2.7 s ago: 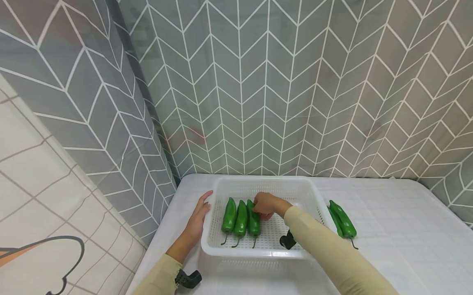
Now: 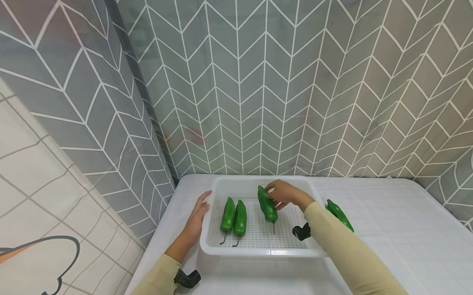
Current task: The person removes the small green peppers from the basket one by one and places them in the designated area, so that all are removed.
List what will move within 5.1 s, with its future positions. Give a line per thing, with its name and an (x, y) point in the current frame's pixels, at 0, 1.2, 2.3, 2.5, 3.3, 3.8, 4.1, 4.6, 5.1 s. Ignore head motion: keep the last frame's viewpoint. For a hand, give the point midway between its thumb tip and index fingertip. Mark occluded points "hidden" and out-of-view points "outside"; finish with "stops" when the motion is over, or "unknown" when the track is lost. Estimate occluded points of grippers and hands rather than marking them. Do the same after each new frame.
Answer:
small green pepper: (267, 206) (278, 198) (288, 193) (290, 192) (300, 189) (305, 190) (310, 189) (318, 190) (325, 192)
right hand: (265, 196) (276, 188) (287, 182) (288, 181) (300, 179) (306, 179) (310, 179) (319, 179) (325, 181)

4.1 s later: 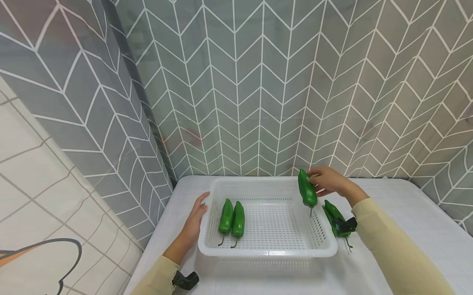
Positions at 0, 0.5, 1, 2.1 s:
small green pepper: (307, 189) (315, 190) (322, 192) (335, 200)
right hand: (307, 179) (316, 180) (322, 181) (336, 188)

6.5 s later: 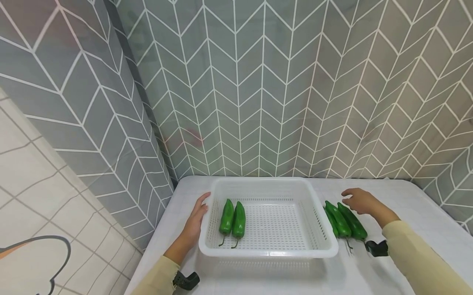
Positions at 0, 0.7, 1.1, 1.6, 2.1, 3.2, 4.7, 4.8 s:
right hand: (345, 200) (332, 191) (324, 185) (319, 179) (310, 173) (288, 175) (270, 186) (269, 187)

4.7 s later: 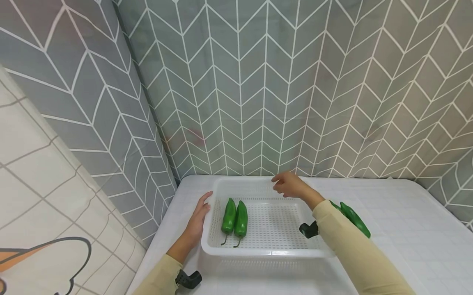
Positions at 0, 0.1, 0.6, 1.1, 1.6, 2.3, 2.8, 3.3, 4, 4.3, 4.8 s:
small green pepper: (241, 220) (241, 220) (241, 220) (241, 220) (241, 220) (241, 220) (241, 220) (241, 219) (243, 217) (244, 215) (245, 210)
right hand: (272, 186) (271, 187) (265, 191) (258, 197) (251, 202) (246, 206) (243, 210) (242, 213) (242, 209) (242, 206) (242, 201)

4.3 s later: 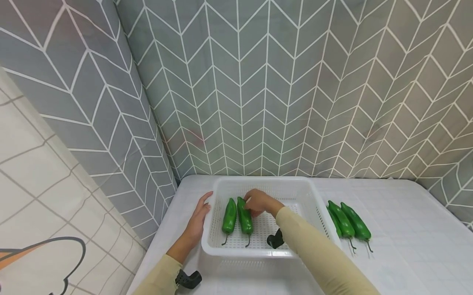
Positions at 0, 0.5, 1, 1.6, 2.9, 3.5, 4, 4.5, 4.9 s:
small green pepper: (245, 216) (246, 212) (251, 208) (260, 204) (277, 197) (287, 193) (295, 192) (305, 190) (314, 187)
right hand: (243, 207) (243, 202) (249, 198) (257, 194) (277, 186) (286, 182) (295, 181) (306, 178) (315, 175)

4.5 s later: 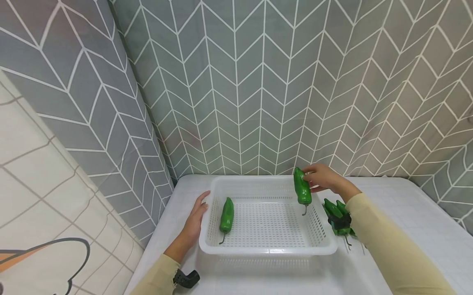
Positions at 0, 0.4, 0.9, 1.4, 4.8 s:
small green pepper: (302, 188) (310, 182) (322, 184) (334, 192) (360, 216)
right hand: (303, 176) (311, 173) (324, 175) (335, 181) unknown

